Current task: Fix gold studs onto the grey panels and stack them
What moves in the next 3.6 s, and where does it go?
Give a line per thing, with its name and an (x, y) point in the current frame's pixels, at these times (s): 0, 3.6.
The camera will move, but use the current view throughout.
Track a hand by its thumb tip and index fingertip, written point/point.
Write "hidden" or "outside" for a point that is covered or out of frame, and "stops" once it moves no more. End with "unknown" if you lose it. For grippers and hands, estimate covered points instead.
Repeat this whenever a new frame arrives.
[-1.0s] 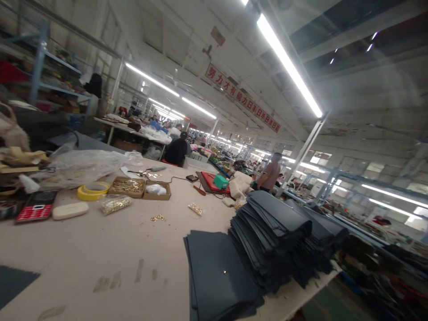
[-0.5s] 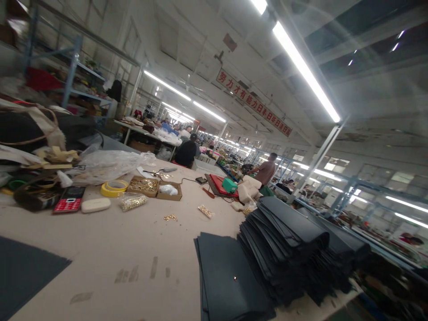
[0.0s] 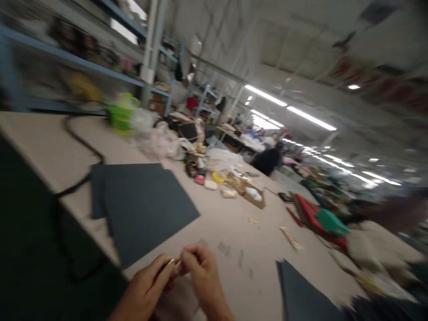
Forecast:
grey panel: (146, 207) (224, 264)
left hand: (168, 266)/(168, 281) (177, 299)/(200, 274)
right hand: (179, 260)/(178, 262) (244, 233)/(243, 234)

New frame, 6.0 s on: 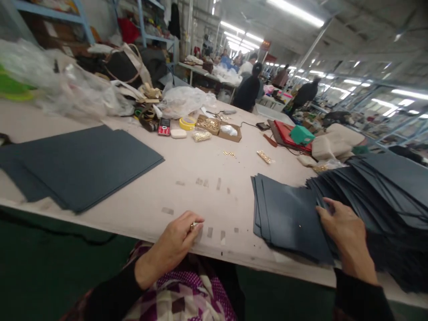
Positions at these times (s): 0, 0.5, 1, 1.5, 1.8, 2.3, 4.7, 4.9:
grey panel: (294, 217) (282, 206) stops
grey panel: (94, 167) (94, 167) (79, 162) (121, 200) (133, 211) (134, 219) hidden hidden
handful of gold studs: (194, 226) (181, 239) (167, 253) (151, 270) (86, 279) hidden hidden hidden
left hand: (202, 223)/(207, 224) (180, 232)/(192, 230) (115, 180)/(120, 181) (167, 260)/(167, 270) (115, 258)/(124, 257) (134, 228)/(140, 236) unknown
right hand: (314, 206)/(318, 200) (183, 225)/(174, 224) (188, 211)/(193, 205) (160, 204)/(162, 204) (155, 214)/(153, 217) (151, 219)/(158, 220) unknown

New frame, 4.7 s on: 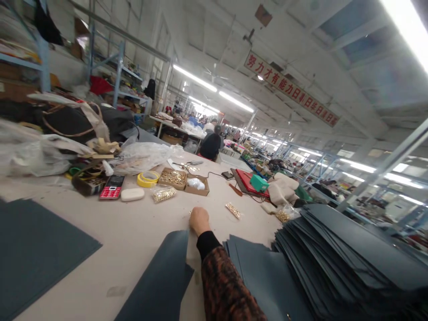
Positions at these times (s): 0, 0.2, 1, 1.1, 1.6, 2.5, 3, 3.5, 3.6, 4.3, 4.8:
grey panel: hidden hidden (158, 317) outside outside (261, 286) (279, 306) stops
grey panel: (37, 250) (37, 250) (37, 250) (37, 250) (37, 250) (37, 250) (37, 250) (37, 250) (37, 250) (37, 250) outside
gold stud: hidden hidden hidden hidden hidden (251, 299) outside stops

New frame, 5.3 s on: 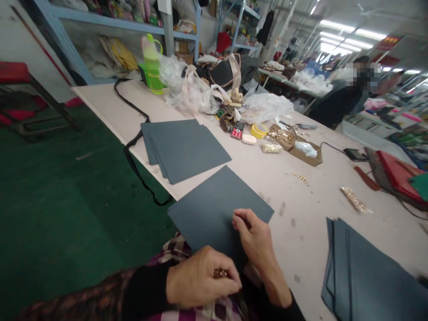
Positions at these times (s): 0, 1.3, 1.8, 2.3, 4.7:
grey panel: (217, 214) (262, 219) (265, 223) (266, 222) (281, 235)
left hand: (233, 288)/(236, 292) (227, 224)/(244, 212) (219, 235)/(243, 219) (222, 236)/(245, 220) (242, 237)/(258, 239)

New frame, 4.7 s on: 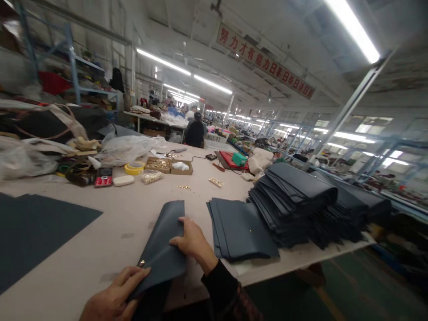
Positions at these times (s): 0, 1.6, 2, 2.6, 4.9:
grey panel: (164, 248) (250, 220) stops
grey panel: (37, 234) outside (25, 309) outside (140, 230)
left hand: (131, 291)/(149, 272) (34, 264)/(46, 260) (95, 297)/(109, 290) outside unknown

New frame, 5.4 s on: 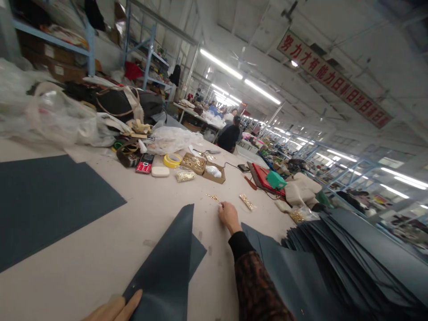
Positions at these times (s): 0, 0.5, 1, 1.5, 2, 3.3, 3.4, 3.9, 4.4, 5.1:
grey panel: (169, 258) (169, 270) (167, 283) (172, 265) (178, 237) (306, 305) stops
right hand: (222, 207)/(222, 204) (218, 201)/(217, 202) (154, 253)/(158, 250) (132, 294)/(134, 306) (138, 291)/(138, 295) (321, 283)/(321, 272) (272, 302)/(268, 282) outside outside outside

